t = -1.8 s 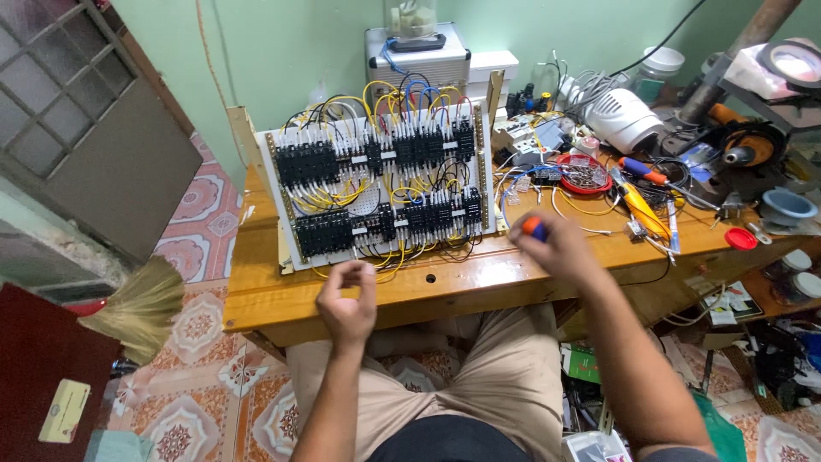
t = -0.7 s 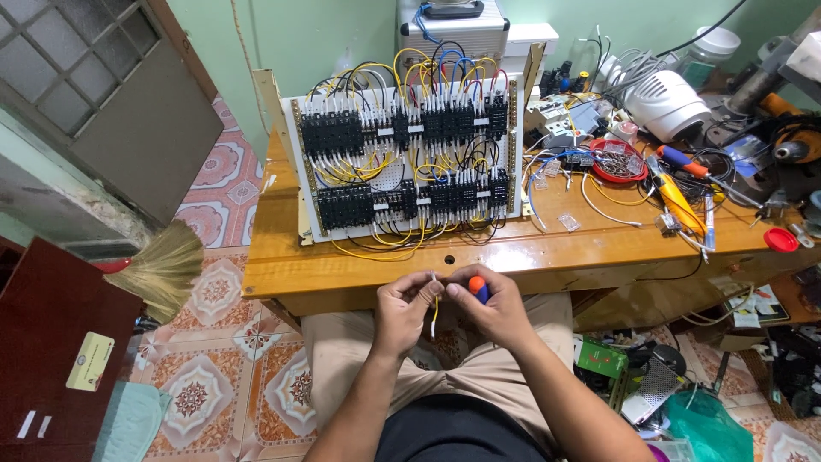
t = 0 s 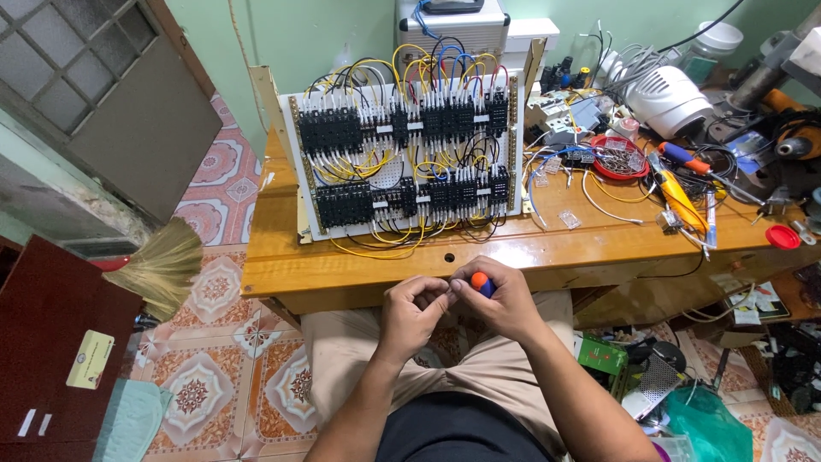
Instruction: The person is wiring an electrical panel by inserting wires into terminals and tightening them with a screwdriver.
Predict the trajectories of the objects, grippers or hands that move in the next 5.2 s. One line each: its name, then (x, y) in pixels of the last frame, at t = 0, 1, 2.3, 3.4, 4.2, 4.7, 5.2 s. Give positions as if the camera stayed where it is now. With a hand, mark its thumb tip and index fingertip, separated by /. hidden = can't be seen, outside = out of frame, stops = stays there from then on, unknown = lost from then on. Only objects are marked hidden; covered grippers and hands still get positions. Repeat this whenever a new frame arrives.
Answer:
orange and blue screwdriver: (482, 284) (476, 265) (478, 270) (473, 253) (488, 250) (505, 248) (473, 227)
short yellow wire with white ends: (449, 287) (447, 277) (446, 277) (441, 279) (423, 245) (418, 238) (419, 237)
left hand: (450, 294)/(450, 287) (444, 280)/(443, 278) (445, 278)/(446, 284) (447, 267)/(449, 272) (430, 250)/(430, 250) (417, 230)/(413, 226) (414, 229)/(412, 226)
right hand: (453, 283)/(454, 283) (448, 264)/(450, 267) (449, 266)/(454, 271) (444, 255)/(449, 259) (458, 248)/(458, 245) (472, 248)/(471, 241) (454, 236)/(460, 215)

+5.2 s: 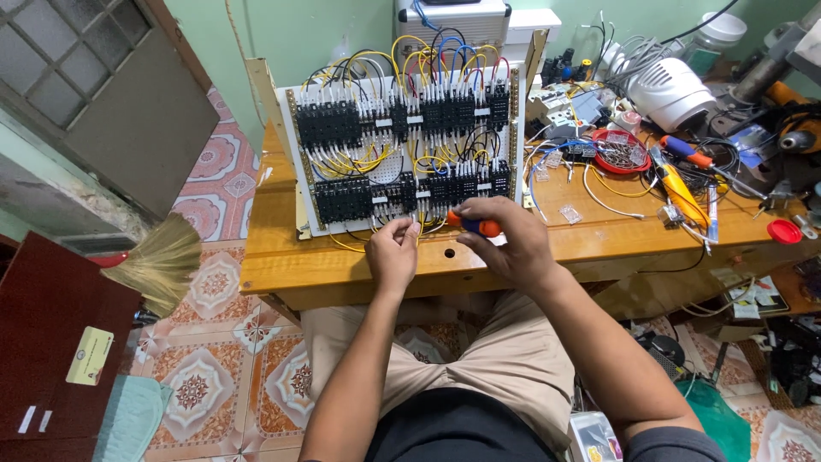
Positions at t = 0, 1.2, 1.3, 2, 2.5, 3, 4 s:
orange and blue screwdriver: (475, 225) hidden hidden (427, 227) (436, 215) (452, 216) hidden
short yellow wire with white ends: (419, 234) hidden hidden (417, 253) (418, 247) (422, 243) (421, 241)
right hand: (456, 234)/(462, 213) (411, 246)/(412, 238) (418, 242)/(410, 236) (429, 241)/(418, 237) (438, 230)/(427, 223) (455, 220)/(449, 220) (431, 236)/(432, 230)

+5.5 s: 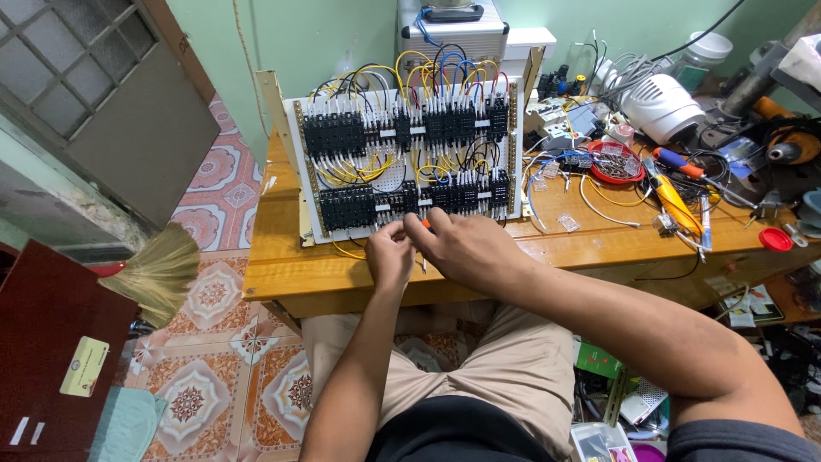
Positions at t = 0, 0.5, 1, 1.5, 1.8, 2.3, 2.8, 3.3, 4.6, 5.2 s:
orange and blue screwdriver: (427, 225) (431, 226) (430, 223) (431, 236) (432, 244) (482, 254) (471, 265) (472, 256) (466, 255) (465, 259)
left hand: (417, 230)/(420, 228) (417, 228)/(420, 229) (417, 232)/(421, 228) (416, 231)/(417, 222) (417, 245)/(419, 232) (398, 252)/(394, 240) (404, 230)/(391, 227) (408, 234)/(403, 231) (409, 227)/(405, 221) (408, 236)/(407, 227)
right hand: (430, 242)/(415, 223) (434, 242)/(419, 224) (422, 240)/(414, 221) (423, 245)/(429, 243) (418, 253)/(424, 233) (467, 248)/(469, 243) (457, 262)/(458, 255) stops

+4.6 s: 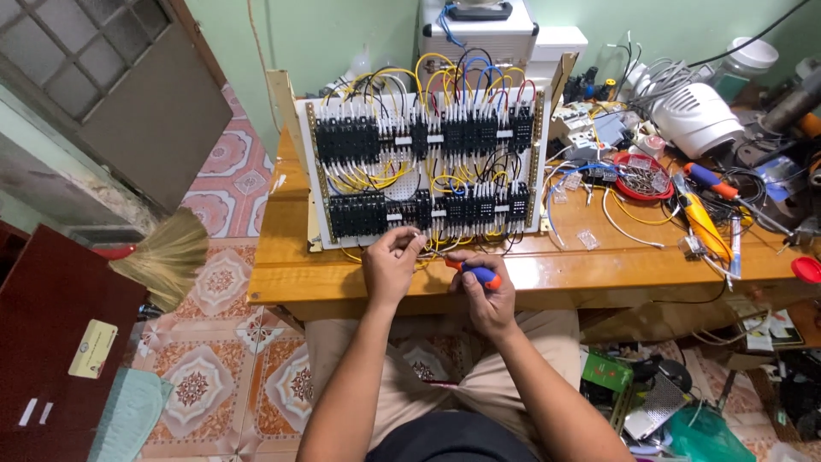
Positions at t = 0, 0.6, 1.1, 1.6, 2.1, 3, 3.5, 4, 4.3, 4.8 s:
orange and blue screwdriver: (477, 273) (477, 277) (511, 237) (434, 223) (428, 221) (463, 237) (445, 243) (436, 246) hidden hidden
left hand: (419, 238)/(415, 231) (418, 246)/(417, 237) (419, 244)/(417, 239) (420, 245)/(421, 245) (418, 244)/(417, 242) (416, 244)/(415, 243) (415, 245)/(415, 247) (414, 245)/(414, 245) (413, 246)/(414, 244) (407, 245)/(406, 253)
right hand: (467, 271)/(469, 263) (467, 276)/(469, 267) (479, 230)/(480, 234) (429, 240)/(424, 220) (428, 232)/(422, 217) (449, 247)/(452, 233) (429, 248)/(432, 237) (422, 251)/(428, 239) (422, 252)/(422, 247) (406, 259)/(401, 251)

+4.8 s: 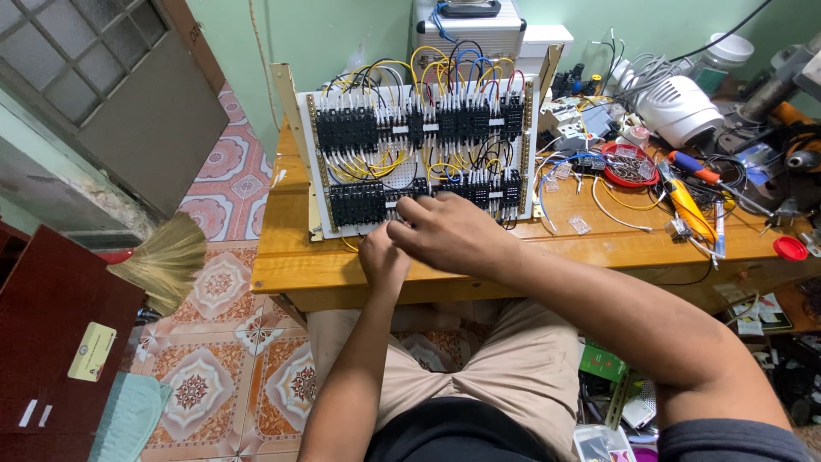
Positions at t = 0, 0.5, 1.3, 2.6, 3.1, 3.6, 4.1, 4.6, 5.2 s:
right hand: (402, 237)/(398, 230) (414, 229)/(400, 228) (430, 208)/(434, 208) (430, 209)/(436, 209) (418, 213)/(426, 214) (415, 226)/(416, 223) (406, 237)/(396, 227) stops

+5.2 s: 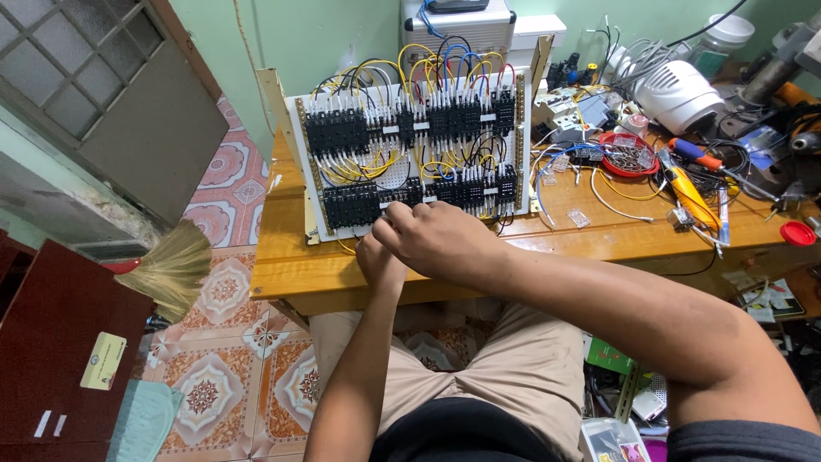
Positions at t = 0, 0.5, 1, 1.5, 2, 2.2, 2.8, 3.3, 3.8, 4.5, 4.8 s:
orange and blue screwdriver: hidden hidden (574, 186) (621, 180) (611, 165) (607, 168) (612, 168) (614, 179) (628, 181) (540, 214) (504, 243)
short yellow wire with white ends: hidden hidden hidden hidden hidden hidden hidden hidden hidden (483, 214) (467, 252)
left hand: (399, 229)/(396, 238) (397, 234)/(397, 241) (406, 229)/(406, 231) (409, 230)/(407, 231) (410, 229)/(409, 233) (410, 227)/(409, 232) (404, 231)/(404, 234) (357, 317)/(356, 323) (358, 336)/(359, 349) (474, 245)/(471, 218) (466, 253)/(470, 255)
right hand: (398, 234)/(389, 225) (405, 230)/(402, 230) (543, 178)/(545, 183) (610, 195)/(615, 180) (603, 176)/(609, 170) (604, 177)/(605, 176) (601, 181)/(612, 176) (605, 187)/(618, 188) (618, 190)/(620, 184) (510, 227)/(510, 214) (472, 256)/(475, 246)

